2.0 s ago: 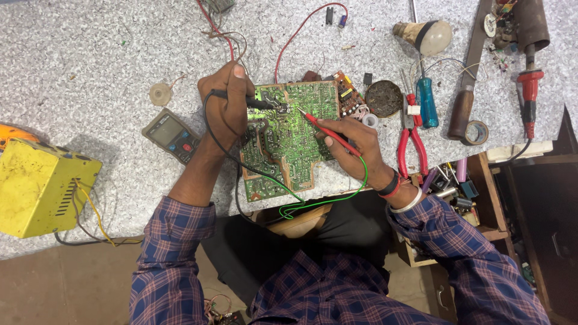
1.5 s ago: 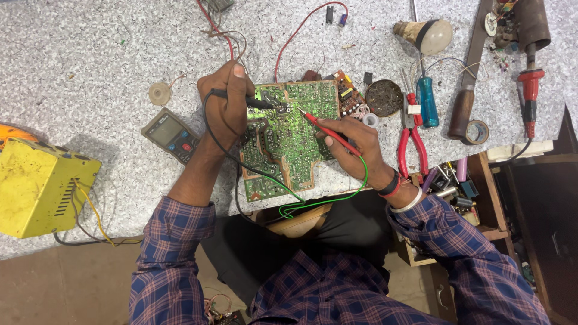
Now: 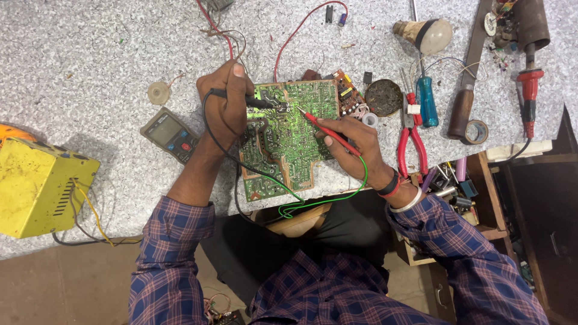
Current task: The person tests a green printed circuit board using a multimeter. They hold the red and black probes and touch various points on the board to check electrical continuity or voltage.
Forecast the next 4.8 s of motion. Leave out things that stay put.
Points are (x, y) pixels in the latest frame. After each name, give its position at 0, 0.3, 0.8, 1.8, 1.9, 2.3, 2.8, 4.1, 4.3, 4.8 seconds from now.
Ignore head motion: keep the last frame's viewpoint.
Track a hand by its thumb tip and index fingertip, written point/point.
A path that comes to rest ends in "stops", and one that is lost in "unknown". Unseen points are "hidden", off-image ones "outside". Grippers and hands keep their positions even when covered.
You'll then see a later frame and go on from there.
red multimeter probe: (330, 133) (329, 133) (330, 132) (329, 134) (329, 134) (329, 134) (329, 133) (329, 134) (328, 135) (316, 141)
black multimeter probe: (251, 102) (251, 102) (251, 102) (250, 103) (250, 103) (250, 103) (250, 103) (250, 103) (249, 105) (229, 109)
left hand: (236, 65)/(247, 91) (236, 65)/(246, 91) (236, 65)/(246, 91) (236, 66)/(246, 92) (235, 66)/(246, 92) (235, 66)/(245, 92) (235, 66)/(245, 92) (235, 68)/(245, 93) (235, 67)/(244, 93) (218, 75)/(230, 99)
right hand: (327, 139)/(321, 120) (326, 138)/(320, 120) (326, 139)/(320, 120) (325, 139)/(320, 122) (325, 139)/(320, 122) (325, 140)/(319, 121) (326, 140)/(320, 121) (325, 140)/(319, 121) (324, 141)/(319, 122) (312, 146)/(307, 130)

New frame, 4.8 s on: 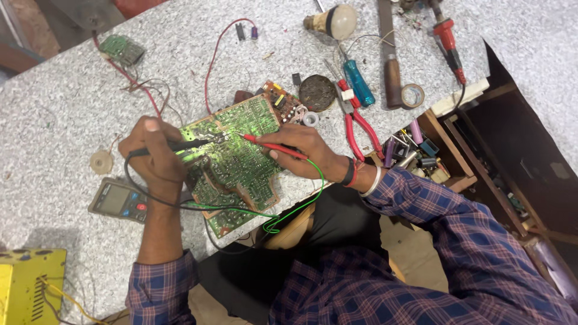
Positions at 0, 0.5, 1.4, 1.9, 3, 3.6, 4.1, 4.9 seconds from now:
red multimeter probe: (275, 147) (279, 144) (282, 140) stops
black multimeter probe: (175, 147) (174, 143) (184, 139) stops
left hand: (148, 119)/(173, 137) (146, 114)/(173, 134) (153, 108)/(179, 131) (154, 106)/(178, 130) stops
right hand: (272, 154)/(261, 140) (277, 151)/(265, 137) (279, 147)/(267, 131) stops

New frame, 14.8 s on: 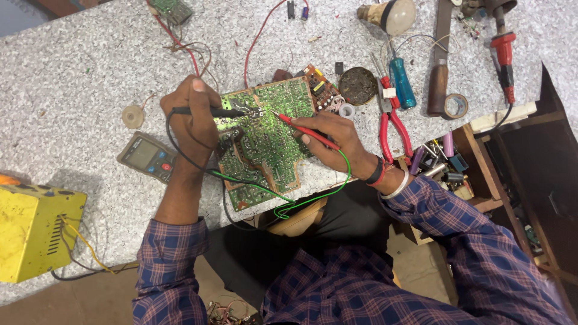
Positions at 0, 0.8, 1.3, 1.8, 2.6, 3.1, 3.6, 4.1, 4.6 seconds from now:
red multimeter probe: (308, 132) (307, 131) (309, 130) (309, 127) (310, 126) (315, 120) (325, 117) (323, 122) (313, 133)
black multimeter probe: (218, 113) (216, 112) (219, 110) (221, 108) (222, 107) (234, 101) (239, 97) (229, 99) (207, 111)
left hand: (197, 79)/(213, 104) (195, 80)/(212, 104) (198, 77)/(214, 101) (201, 75)/(216, 101) (199, 71)/(217, 96) (210, 66)/(221, 88) (216, 57)/(228, 82) (207, 64)/(220, 90) (186, 73)/(210, 101)
right hand: (304, 138)/(296, 121) (303, 137)/(295, 121) (304, 136)/(296, 118) (305, 133)/(297, 116) (306, 131)/(297, 114) (311, 124)/(303, 109) (321, 121)/(313, 105) (319, 127)/(310, 109) (309, 141)/(302, 123)

